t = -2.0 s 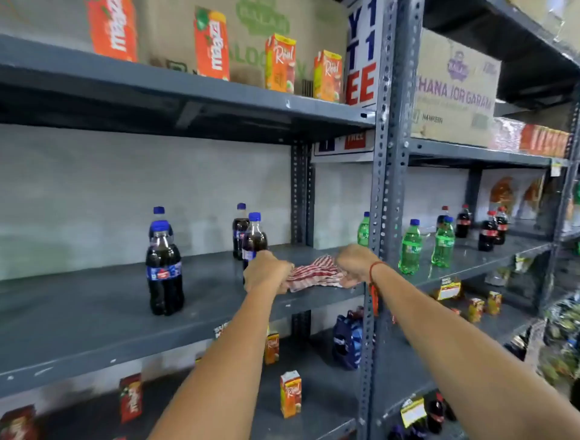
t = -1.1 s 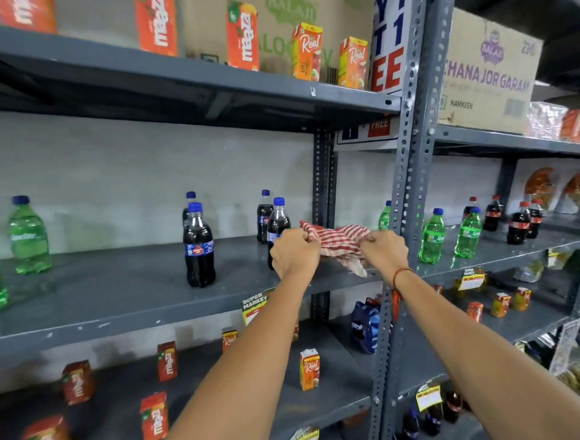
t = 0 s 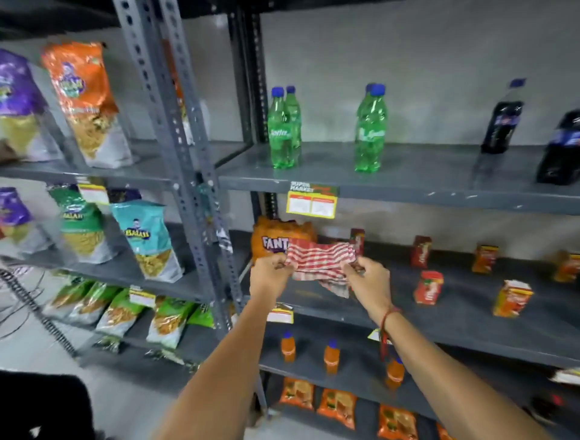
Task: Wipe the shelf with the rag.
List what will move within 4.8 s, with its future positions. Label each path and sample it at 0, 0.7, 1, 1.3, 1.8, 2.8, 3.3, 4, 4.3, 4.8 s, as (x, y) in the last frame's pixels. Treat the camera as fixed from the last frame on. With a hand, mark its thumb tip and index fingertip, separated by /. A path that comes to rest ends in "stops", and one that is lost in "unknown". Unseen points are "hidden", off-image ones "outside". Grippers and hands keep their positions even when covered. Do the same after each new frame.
red and white checkered rag: (321, 263) (292, 286) (283, 283) (293, 288) (312, 292) (310, 295) (349, 304) (356, 308) (391, 314) (422, 320)
left hand: (296, 263)/(295, 265) (275, 281)/(272, 282) (268, 278)/(262, 259) (269, 285)/(263, 270) (268, 285)/(265, 272) (280, 294)/(279, 277) (280, 292)/(276, 276) (319, 298)/(315, 283) (334, 300)/(326, 285) (348, 306)/(342, 290)
right hand: (345, 265)/(351, 278) (304, 281)/(316, 280) (276, 278)/(276, 272) (275, 293)/(274, 276) (299, 294)/(294, 275) (305, 297)/(294, 275) (343, 310)/(328, 286) (347, 312)/(336, 288) (383, 311)/(369, 291) (415, 309)/(398, 295)

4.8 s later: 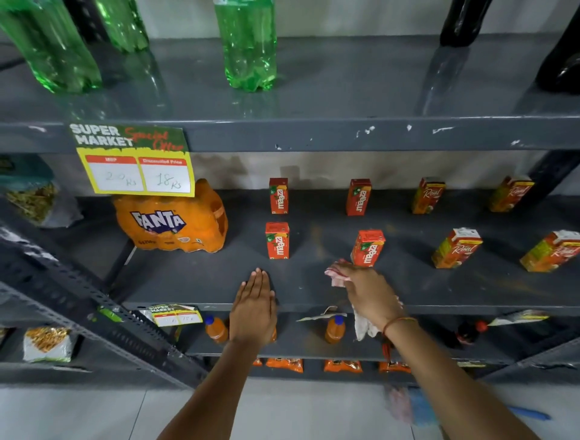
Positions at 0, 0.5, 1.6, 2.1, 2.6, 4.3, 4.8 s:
red and white checkered rag: (362, 293) (369, 295) (446, 297) (481, 310) (497, 306) outside (566, 239)
left hand: (270, 291)/(262, 269) (299, 287)/(291, 264) (369, 293)/(347, 272) (420, 300)/(403, 275) (429, 293)/(413, 272) (435, 285)/(412, 265) (435, 282)/(414, 271)
right hand: (353, 280)/(332, 264) (357, 302)/(337, 273) (430, 304)/(412, 275) (470, 297)/(444, 275) (482, 303)/(462, 273) outside unknown

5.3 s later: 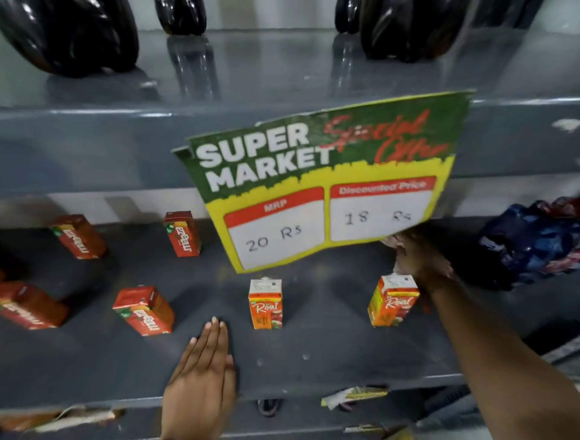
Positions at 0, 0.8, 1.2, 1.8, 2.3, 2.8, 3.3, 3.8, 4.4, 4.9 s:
red and white checkered rag: (410, 254) (450, 376) (404, 390) (345, 361) (314, 258) (307, 246) (322, 300) (337, 373) (356, 371) (391, 382)
left hand: (228, 357)/(223, 332) (223, 365)/(217, 331) (223, 368)/(217, 327) (221, 368)/(215, 335) (223, 357)/(219, 339) (225, 363)/(222, 332) stops
right hand: (399, 250)/(393, 228) (436, 376)/(424, 325) (395, 393)/(369, 344) (350, 345)/(321, 305) (302, 256)/(305, 246) (303, 257)/(303, 248) (307, 300)/(306, 266) (327, 386)/(308, 337) (346, 374)/(328, 335) (386, 375)/(368, 340)

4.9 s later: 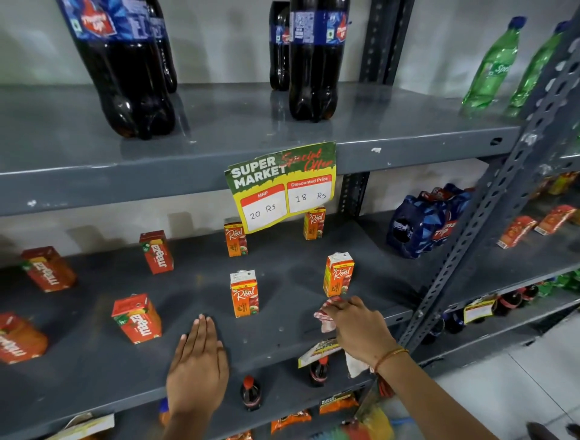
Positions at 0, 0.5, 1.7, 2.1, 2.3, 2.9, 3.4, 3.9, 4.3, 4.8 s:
red and white checkered rag: (344, 330) (378, 342) (207, 344) (190, 285) (200, 272) (202, 274) (199, 330) outside (46, 386) (107, 296)
left hand: (217, 345)/(204, 328) (215, 347)/(205, 331) (83, 387)/(83, 364) (73, 389)/(79, 368) (74, 391)/(85, 371) (74, 391)/(83, 364) (70, 389)/(78, 374) (53, 399)/(63, 366) outside outside
right hand: (340, 326)/(325, 306) (364, 327)/(361, 323) (205, 341)/(182, 311) (195, 274)/(190, 255) (191, 260)/(192, 258) (182, 274)/(181, 255) (180, 326)/(174, 296) outside (50, 395)/(2, 361) (73, 302)/(85, 286)

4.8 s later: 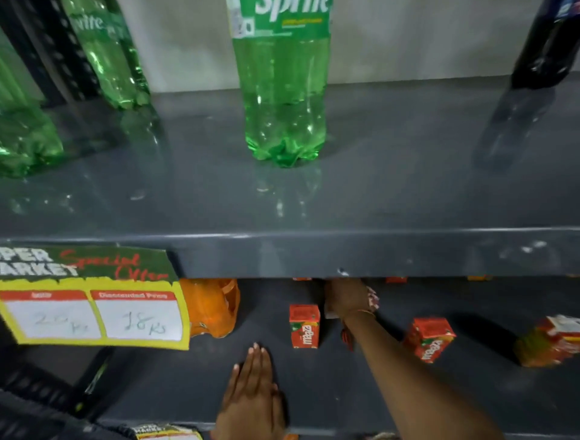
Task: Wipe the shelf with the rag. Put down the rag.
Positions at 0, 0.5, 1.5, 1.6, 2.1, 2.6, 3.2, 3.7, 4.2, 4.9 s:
red and white checkered rag: (352, 298) (348, 289) (367, 402) outside (291, 435) outside (227, 389) (226, 394) (225, 400) (432, 433)
left hand: (271, 396)/(263, 370) (270, 388)/(261, 355) (270, 383)/(259, 348) (271, 386)/(259, 352) (176, 411)/(168, 373) (145, 413)/(145, 376) (146, 411)/(144, 375) (148, 392)/(148, 370) (197, 398)/(183, 422) (351, 439)/outside
right hand: (324, 296)/(326, 282) (331, 290)/(326, 281) (354, 401)/(326, 362) (357, 439)/(318, 410) (292, 415)/(252, 384) outside (232, 395)/(186, 385) (254, 383)/(263, 362) (258, 397)/(268, 413) (510, 413)/outside

